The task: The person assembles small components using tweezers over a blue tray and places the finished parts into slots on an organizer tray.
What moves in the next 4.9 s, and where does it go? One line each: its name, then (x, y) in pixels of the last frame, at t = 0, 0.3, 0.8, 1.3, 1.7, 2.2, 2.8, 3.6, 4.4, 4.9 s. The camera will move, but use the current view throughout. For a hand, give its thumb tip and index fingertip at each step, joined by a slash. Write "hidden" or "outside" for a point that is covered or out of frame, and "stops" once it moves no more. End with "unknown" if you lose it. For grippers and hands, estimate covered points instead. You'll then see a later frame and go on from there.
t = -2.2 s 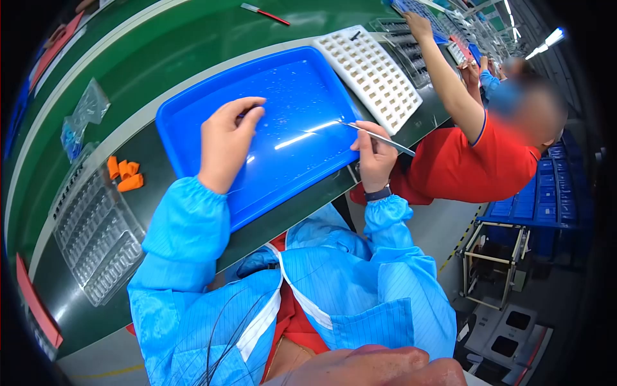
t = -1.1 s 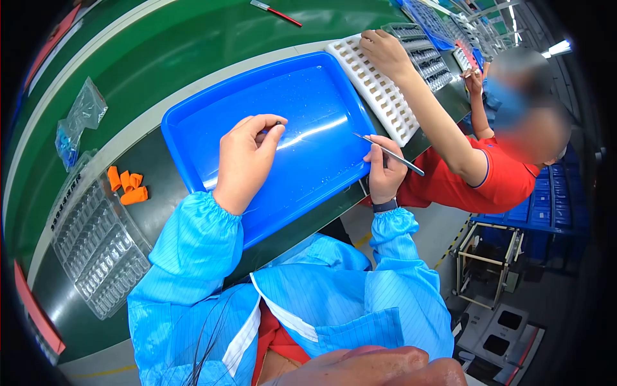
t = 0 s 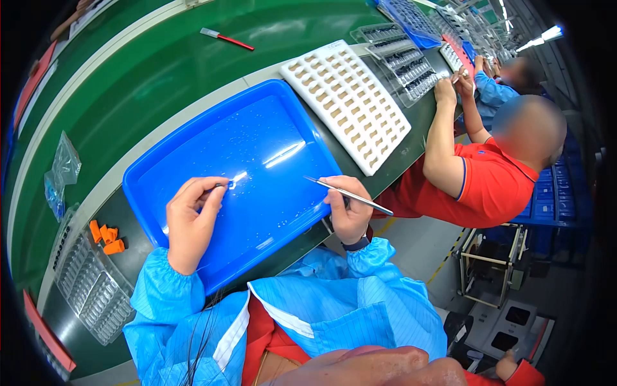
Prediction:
metal tweezers: (351, 195) (353, 195) (352, 195) (333, 154) (279, 143) (271, 153) (281, 150) (283, 156) stops
small black earbud: (229, 184) (209, 180) (235, 183) (218, 184) (205, 185) (209, 181) stops
left hand: (219, 190)/(224, 181) (210, 183)/(214, 174) (233, 181)/(238, 174) (226, 180)/(229, 171) (212, 183)/(214, 175) stops
right hand: (333, 188)/(329, 179) (334, 190)/(330, 181) (330, 191)/(328, 182) (309, 154)/(302, 140) (257, 151)/(250, 143) (255, 158)/(251, 149) (263, 155)/(259, 144) (268, 160)/(262, 151) stops

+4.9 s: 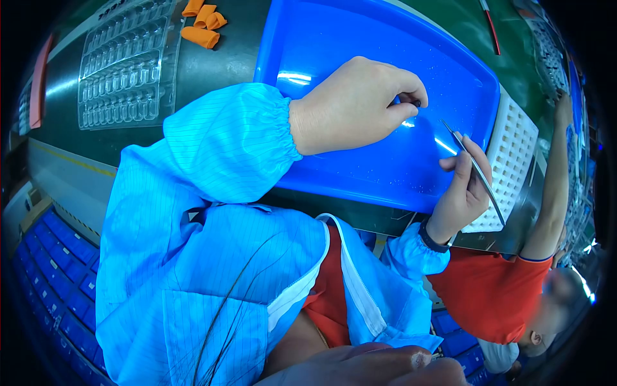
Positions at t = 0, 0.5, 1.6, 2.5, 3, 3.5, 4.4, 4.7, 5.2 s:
metal tweezers: (477, 171) (471, 169) hidden (469, 168) (471, 171) (488, 176) (505, 238) (512, 249) (498, 211)
small black earbud: (413, 102) (425, 113) hidden (427, 116) (427, 117) (425, 119) (424, 120) (417, 125) (391, 134)
left hand: (411, 108)/(417, 102) (422, 123)/(430, 113) unknown
right hand: (464, 153)/(464, 139) (471, 169)/(468, 146) unknown

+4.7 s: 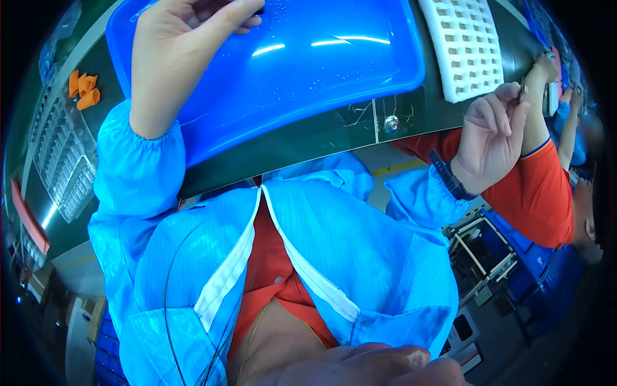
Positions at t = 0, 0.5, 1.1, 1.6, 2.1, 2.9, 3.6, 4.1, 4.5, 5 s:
metal tweezers: (522, 94) (472, 50) (460, 43) (557, 65) hidden hidden (588, 185) (463, 63) outside (460, 42)
small black earbud: (257, 12) (253, 44) (270, 48) (281, 51) stops
left hand: (256, 4)/outside (261, 37)/(265, 22) (292, 45)/(288, 33) (438, 177)/(451, 164) (438, 192)/(465, 188) (441, 196)/(468, 194) (404, 150)/(424, 109) (427, 177)/(402, 116) (454, 163)/(479, 141) (271, 61)/(273, 35)
right hand: (529, 111)/(523, 86) (484, 68)/(473, 46) (481, 61)/(462, 36) (551, 68)/(553, 62) (553, 78)/(560, 75) unknown

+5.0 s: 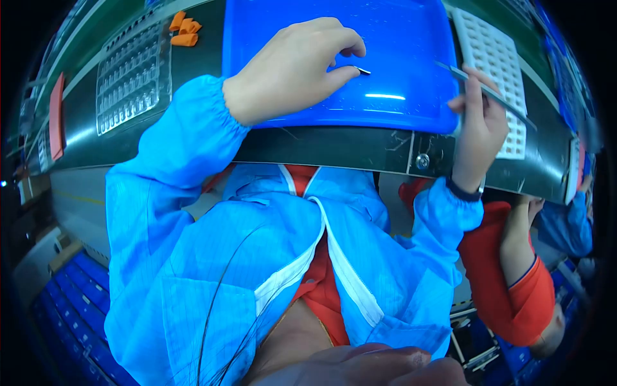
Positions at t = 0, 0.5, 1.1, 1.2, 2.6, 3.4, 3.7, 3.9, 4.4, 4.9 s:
metal tweezers: (487, 92) (459, 106) (431, 106) (429, 108) (410, 108) (406, 83) (407, 83) (398, 80) (379, 70) (394, 78)
small black earbud: (362, 70) (356, 70) (348, 54) (345, 62) (339, 72) (332, 57) (329, 55) (327, 55) (322, 54) (316, 52)
left hand: (354, 70)/(362, 52) (352, 70)/(358, 61) (345, 61)/(351, 53) (342, 69)/(348, 61) (341, 82)/(345, 73) (341, 69)/(347, 58) (341, 68)/(346, 59) stops
right hand: (469, 79)/(462, 66) (449, 95)/(443, 85) (414, 99)/(412, 86) (409, 103)/(406, 91) (387, 103)/(383, 90) (408, 81)/(396, 65) (406, 83)/(397, 64) (434, 84)/(424, 62) (394, 76)/(334, 107) (441, 76)/(373, 79)

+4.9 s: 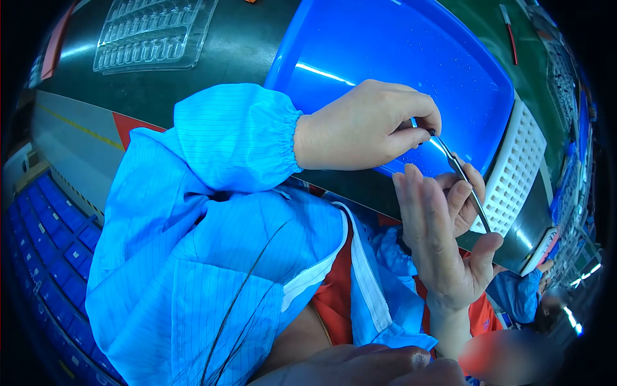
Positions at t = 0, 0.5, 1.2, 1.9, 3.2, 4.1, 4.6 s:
metal tweezers: (466, 183) (463, 172) (483, 203) (454, 169) (484, 211) (564, 297) (515, 229)
small black earbud: (428, 130) (430, 128) (404, 131) hidden (399, 125) stops
mostly empty clear plastic tray: (152, 29) (152, 29) (152, 29) (152, 29) (162, 11) (497, 4) (573, 125)
left hand: (424, 138)/(433, 128) (425, 141)/(430, 132) (408, 139)/(417, 129) (398, 131)/(401, 123) (98, 39)/(99, 45) unknown
right hand: (499, 208)/(449, 171) (495, 197)/(457, 160) (401, 174)/(346, 155) (463, 165)/(403, 136) (403, 158)/(331, 140) (509, 197)/(501, 205) (523, 220)/(511, 217)

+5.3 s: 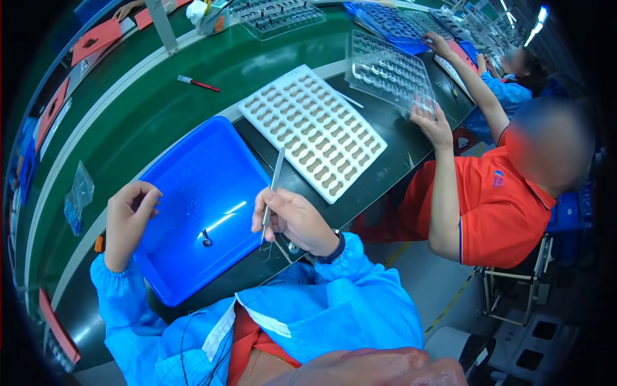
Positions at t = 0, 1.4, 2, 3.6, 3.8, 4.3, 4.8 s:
metal tweezers: (273, 193) (249, 196) (250, 200) (316, 188) (300, 191) (295, 187) (293, 184)
clear plastic tray full of black earbuds: hidden (265, 111) (265, 111) (221, 181) (142, 225) (129, 258) (121, 244)
left hand: (156, 191)/(156, 196) (177, 232)/(177, 232) (177, 140)/(178, 140) (112, 208)/(112, 209) (96, 267)/(97, 267) (120, 302)/(121, 301) (122, 298)/(126, 300)
right hand: (270, 189)/(258, 210) (245, 200)/(232, 207) (249, 201)/(234, 206) (316, 187)/(304, 189) (301, 189)/(289, 192) (294, 187)/(283, 188) (289, 187)/(278, 190)

